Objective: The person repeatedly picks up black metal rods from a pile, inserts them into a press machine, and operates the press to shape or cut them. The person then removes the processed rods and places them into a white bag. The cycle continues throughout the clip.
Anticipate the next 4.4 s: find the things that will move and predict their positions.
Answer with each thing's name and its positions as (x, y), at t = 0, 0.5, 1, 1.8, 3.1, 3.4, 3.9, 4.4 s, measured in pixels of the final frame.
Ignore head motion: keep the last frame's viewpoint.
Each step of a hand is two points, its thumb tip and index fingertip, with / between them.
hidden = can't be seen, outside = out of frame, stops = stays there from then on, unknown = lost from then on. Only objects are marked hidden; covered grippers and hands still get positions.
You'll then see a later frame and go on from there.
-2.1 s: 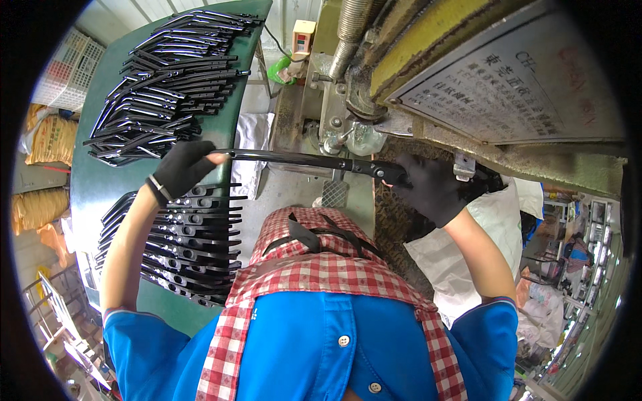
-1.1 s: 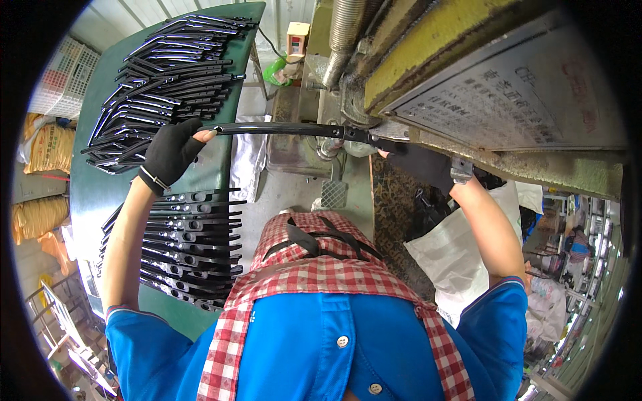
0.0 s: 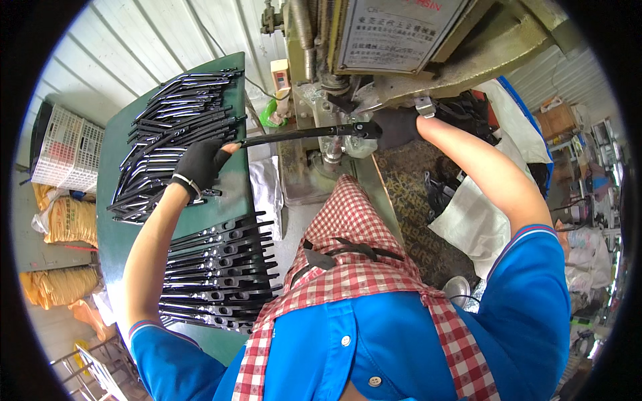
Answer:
black metal wiper arm: (291, 134) (285, 141) (289, 143) (226, 212) (200, 232) hidden hidden hidden
bent black metal rod: hidden hidden hidden hidden (174, 160) (222, 168) (258, 176) (288, 176)
black wiper arm head: hidden hidden hidden hidden hidden hidden (458, 147) (404, 148)
left hand: (237, 147)/(221, 158) (242, 147)/(225, 160) (279, 155)/(275, 145) (218, 217)/(222, 209) (174, 167)/(173, 154) (225, 172)/(238, 151) (278, 180)/(280, 160) (322, 177)/(316, 160)
right hand: (383, 148)/(383, 138) (380, 152)/(380, 143) (372, 182)/(373, 176) (359, 140)/(360, 138) (340, 125)/(338, 120) (378, 130)/(380, 131) (447, 152)/(452, 149) (420, 140)/(414, 140)

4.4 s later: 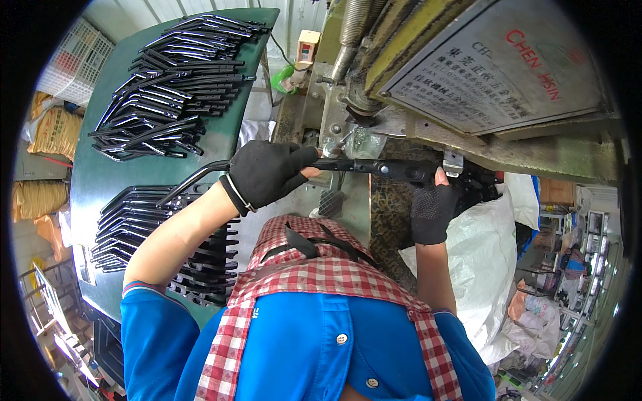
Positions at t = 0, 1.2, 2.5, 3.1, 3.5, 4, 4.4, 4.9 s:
bent black metal rod: (276, 163) (270, 125) (251, 113) (173, 192) (146, 222) hidden hidden hidden
black wiper arm head: (406, 171) (382, 147) (376, 149) (268, 177) (204, 221) hidden hidden hidden
left hand: (311, 177)/(312, 156) (321, 143)/(305, 128) (291, 134)/(280, 118) (197, 185)/(210, 171) (146, 225)/(147, 219) (161, 132)/(159, 123) (156, 133)/(160, 119) (180, 136)/(191, 119)
right hand: (426, 171)/(420, 167) (383, 162)/(389, 135) (351, 180)/(353, 175) (360, 140)/(365, 136) (363, 136)/(367, 136) (369, 126)/(366, 123) (371, 123)/(368, 125) (424, 221)/(432, 214)

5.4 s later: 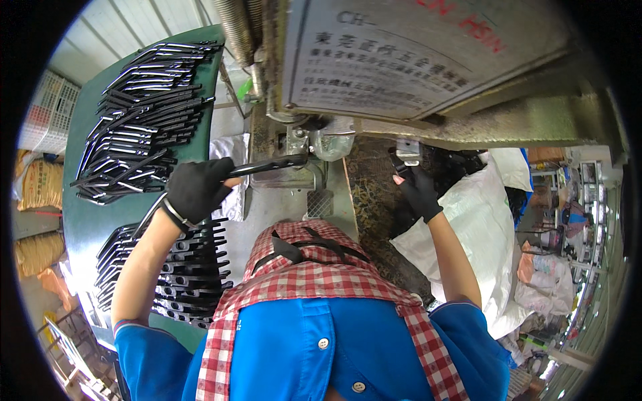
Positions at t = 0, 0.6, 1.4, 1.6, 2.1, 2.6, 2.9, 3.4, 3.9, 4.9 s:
bent black metal rod: (226, 173) (224, 188) (236, 150) (225, 142) (226, 144) (220, 141) (219, 144) (154, 228) (133, 231) hidden
black wiper arm head: (401, 167) (364, 183) (344, 143) (341, 142) (346, 148) (349, 149) (339, 147) (239, 202) (193, 214) hidden
left hand: (237, 181)/(226, 174) (252, 195)/(229, 188) (261, 158)/(239, 152) (259, 151)/(239, 144) (267, 150)/(247, 146) (254, 149)/(245, 137) (259, 149)/(256, 132) (173, 222)/(173, 215) (137, 222)/(130, 217) (210, 187)/(204, 178)
right hand: (396, 179)/(402, 162) (349, 197)/(358, 171) (337, 154)/(343, 129) (330, 158)/(337, 129) (327, 156)/(346, 143) (318, 209)/(319, 204) (327, 153)/(328, 147) (332, 136)/(334, 133) (333, 128)/(332, 125) (430, 157)/(430, 155)

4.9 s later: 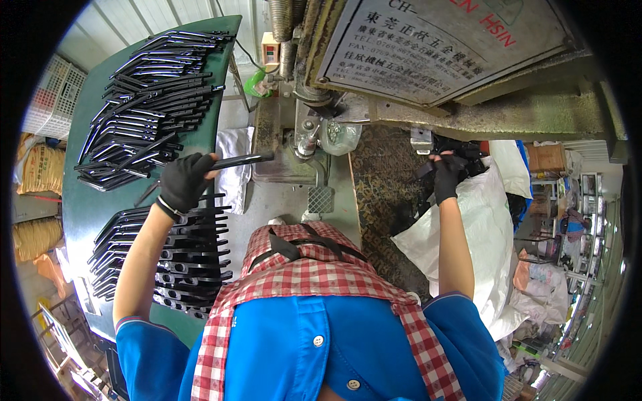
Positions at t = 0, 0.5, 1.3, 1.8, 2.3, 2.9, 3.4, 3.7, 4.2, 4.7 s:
bent black metal rod: (206, 167) (267, 175) (260, 177) (242, 132) (239, 126) (243, 118) (239, 128) (231, 130) (195, 156) (142, 202)
black wiper arm head: (441, 162) (414, 168) (382, 166) (355, 132) (362, 126) (362, 131) (358, 137) (353, 138) (326, 133) (196, 187)
left hand: (216, 173)/(211, 163) (295, 184)/(269, 179) (292, 183)/(266, 181) (275, 138)/(249, 134) (278, 129)/(255, 127) (286, 130)/(262, 122) (270, 139)/(258, 125) (264, 141)/(252, 128) (231, 156)/(244, 138) (150, 197)/(150, 192)
right hand: (434, 158)/(434, 156) (469, 148)/(461, 154) (434, 139)/(424, 143) (367, 125)/(365, 117) (370, 119)/(365, 122) (363, 124)/(357, 123) (342, 150)/(335, 147) (335, 134)/(335, 130) (336, 132)/(346, 125) (348, 117)/(351, 118)

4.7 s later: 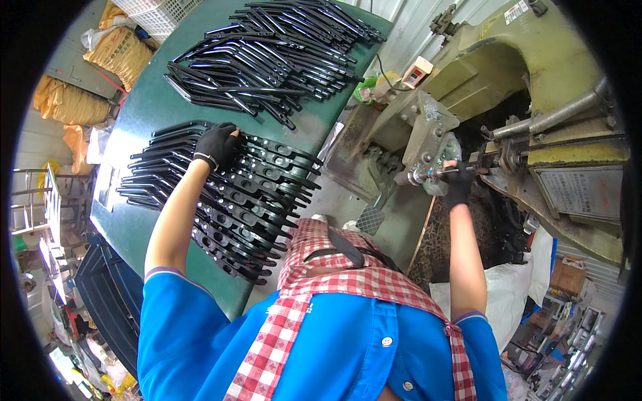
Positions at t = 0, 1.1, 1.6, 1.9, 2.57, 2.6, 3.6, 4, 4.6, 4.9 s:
bent black metal rod: (226, 135) (262, 138) hidden hidden hidden hidden hidden hidden hidden hidden
black wiper arm head: (286, 151) (306, 155) hidden hidden hidden hidden hidden hidden hidden hidden
bent black metal rod: hidden (299, 91) (370, 161) (353, 167) (372, 162) (372, 157) (373, 119) (369, 120) (297, 133) (221, 144)
black wiper arm head: hidden hidden (451, 219) (452, 226) (456, 201) (458, 198) (454, 184) (460, 192) (404, 178) (282, 166)
left hand: (238, 135)/(239, 131) (290, 92)/(309, 84) (381, 175)/(365, 162) (371, 190)/(356, 170) (392, 179)/(369, 163) (395, 175)/(372, 159) (401, 148)/(392, 129) (392, 147)/(388, 131) (318, 144)/(330, 137) (230, 148)/(233, 141)
right hand: (445, 165)/(447, 166) (467, 251)/(476, 251) (457, 227)/(446, 208) (451, 223)/(448, 214) (462, 195)/(465, 196) (465, 191)/(468, 190) (457, 195)/(459, 190) (427, 185)/(430, 180) (427, 172)/(432, 170) (441, 167)/(442, 168)

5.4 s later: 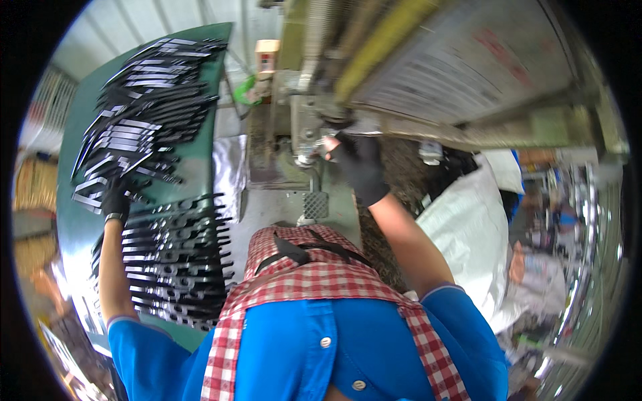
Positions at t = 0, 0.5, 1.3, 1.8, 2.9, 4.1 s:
bent black metal rod: hidden (139, 159) (242, 179) (253, 194) (232, 147) (227, 137)
black wiper arm head: hidden hidden (366, 205) (373, 222) (368, 150) (356, 150)
left hand: (124, 195)/(128, 180) (149, 162)/(155, 143) (278, 194)/(281, 167) (284, 210)/(284, 191) (197, 154)/(182, 157) (249, 144)/(254, 132)
right hand: (329, 144)/(328, 141) (417, 208)/(426, 208) (368, 185)/(342, 194) (349, 207)/(342, 200) (372, 158)/(370, 140) (337, 185)/(334, 177)

